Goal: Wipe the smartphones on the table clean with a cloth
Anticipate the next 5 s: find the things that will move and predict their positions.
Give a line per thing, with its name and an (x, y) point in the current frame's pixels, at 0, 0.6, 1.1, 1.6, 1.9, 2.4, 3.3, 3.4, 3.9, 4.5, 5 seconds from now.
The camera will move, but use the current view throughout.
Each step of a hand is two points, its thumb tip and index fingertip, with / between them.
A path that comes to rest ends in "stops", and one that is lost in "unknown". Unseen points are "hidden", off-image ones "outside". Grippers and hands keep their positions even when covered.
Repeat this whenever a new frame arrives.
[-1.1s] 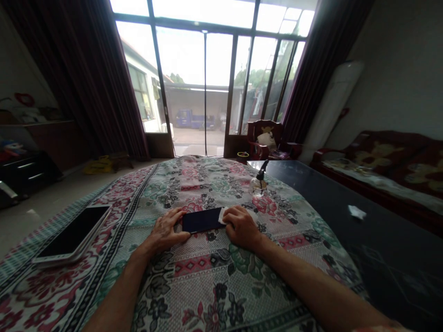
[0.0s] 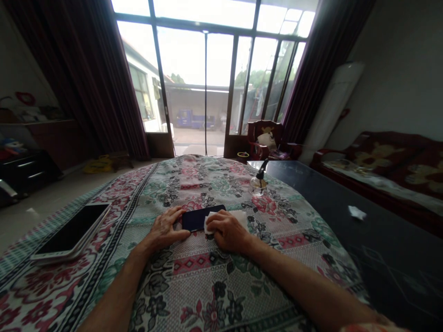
white wiping cloth: (211, 221) (207, 209) (206, 212) (196, 214) (195, 224) (200, 217) (193, 221) (195, 222) (197, 227) (201, 215) (217, 208)
left hand: (186, 231)/(186, 211) (187, 231)/(187, 211) (181, 234)/(185, 211) (179, 232)/(186, 213) (178, 232)/(185, 213) (178, 231)/(185, 213) (177, 232)/(185, 213) (176, 232)/(185, 213) (177, 233)/(185, 213) (188, 233)/(187, 212) (186, 235)/(187, 213)
right hand: (217, 230)/(207, 233) (213, 217)/(202, 219) (212, 221)/(200, 220) (200, 227)/(186, 224) (199, 237)/(185, 240) (209, 219)/(198, 222) (197, 236)/(181, 238) (199, 238)/(182, 240) (206, 233)/(195, 240) (204, 225)/(193, 222) (218, 216)/(207, 212)

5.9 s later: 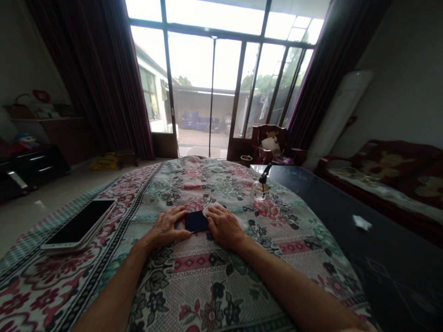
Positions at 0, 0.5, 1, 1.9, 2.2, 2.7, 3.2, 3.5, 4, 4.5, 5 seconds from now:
white wiping cloth: (215, 210) (219, 208) (221, 212) (203, 220) (216, 217) (214, 218) (205, 222) (212, 222) (214, 214) (203, 223) (218, 214)
right hand: (208, 219)/(203, 216) (219, 211)/(213, 211) (225, 218)/(216, 215) (183, 241)/(184, 223) (203, 227)/(203, 216) (195, 232)/(202, 214) (182, 239)/(183, 223) (209, 222)/(205, 222) (208, 225)/(207, 213) (181, 236)/(182, 220) (209, 227)/(207, 215)

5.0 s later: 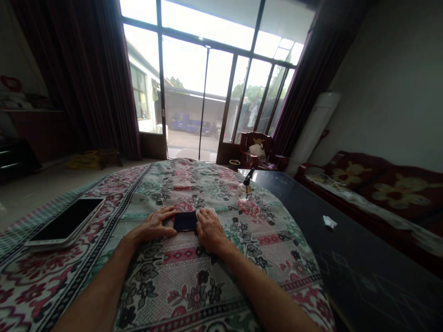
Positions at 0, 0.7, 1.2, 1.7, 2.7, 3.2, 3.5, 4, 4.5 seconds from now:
white wiping cloth: (206, 212) (192, 217) (192, 216) (205, 205) (195, 228) (201, 205) (202, 203) (201, 212) (197, 220)
left hand: (173, 231)/(177, 212) (174, 232)/(177, 213) (175, 235)/(179, 215) (187, 237)/(186, 222) (184, 235)/(188, 221) (185, 235)/(189, 221) (186, 234)/(191, 222) (185, 237)/(189, 223) (183, 237)/(187, 223)
right hand: (197, 223)/(196, 213) (179, 232)/(175, 219) (185, 231)/(175, 225) (205, 212)/(200, 207) (191, 245)/(183, 233) (202, 211)/(195, 207) (202, 206)/(197, 203) (195, 223)/(188, 215) (190, 235)/(183, 224)

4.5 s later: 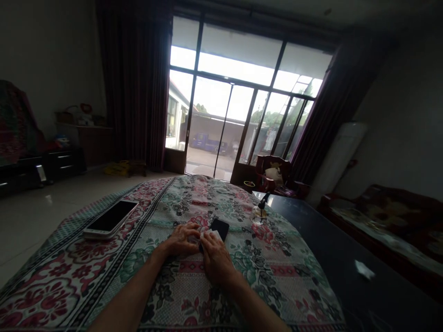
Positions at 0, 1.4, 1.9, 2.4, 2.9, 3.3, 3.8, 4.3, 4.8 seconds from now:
white wiping cloth: (213, 236) (228, 226) (227, 225) (218, 227) (221, 221) (221, 221) (207, 232) (222, 219) (217, 223)
left hand: (197, 250)/(201, 238) (209, 248)/(207, 231) (215, 256)/(208, 234) (213, 255)/(209, 234) (212, 254)/(208, 232) (211, 254)/(203, 236) (205, 248)/(201, 236) (206, 246)/(199, 231) (206, 245)/(199, 232)
right hand: (205, 249)/(199, 237) (229, 233)/(222, 224) (228, 231)/(221, 224) (218, 236)/(208, 235) (224, 225)/(215, 221) (224, 227)/(216, 221) (209, 245)/(200, 243) (225, 225)/(217, 221) (219, 233)/(209, 228)

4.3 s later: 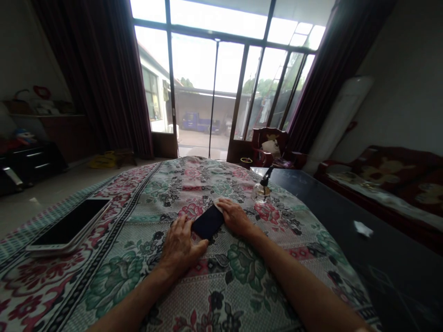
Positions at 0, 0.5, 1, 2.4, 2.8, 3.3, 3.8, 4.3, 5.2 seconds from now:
white wiping cloth: (219, 204) (212, 210) (212, 210) (204, 225) (206, 225) (209, 221) (213, 224) (208, 232) (221, 208)
left hand: (202, 239)/(193, 221) (202, 237)/(193, 223) (202, 237)/(194, 224) (202, 237)/(194, 223) (201, 237)/(194, 223) (197, 235)/(193, 220) (192, 234)/(194, 222) (192, 233)/(193, 222) (207, 235)/(198, 218)
right hand: (223, 210)/(213, 207) (216, 221)/(204, 218) (214, 215)/(205, 214) (212, 233)/(197, 239) (216, 234)/(201, 240) (212, 231)/(204, 234) (220, 230)/(208, 235) (212, 234)/(202, 240) (225, 212)/(216, 210)

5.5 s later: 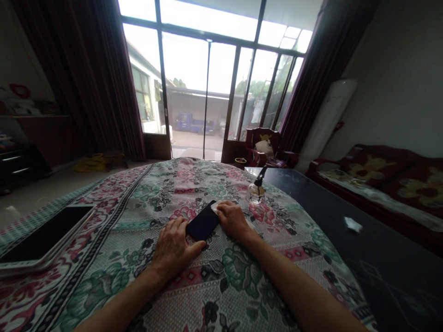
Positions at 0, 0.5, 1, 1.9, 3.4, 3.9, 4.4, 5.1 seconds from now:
white wiping cloth: (217, 207) (199, 219) (213, 207) (212, 206) (194, 223) (191, 228) (202, 230) (213, 215)
right hand: (219, 211)/(214, 212) (202, 225)/(192, 226) (215, 212)/(207, 211) (215, 212)/(207, 211) (201, 230)/(189, 231) (201, 234)/(186, 236) (216, 232)/(203, 242) (221, 219)/(210, 222)

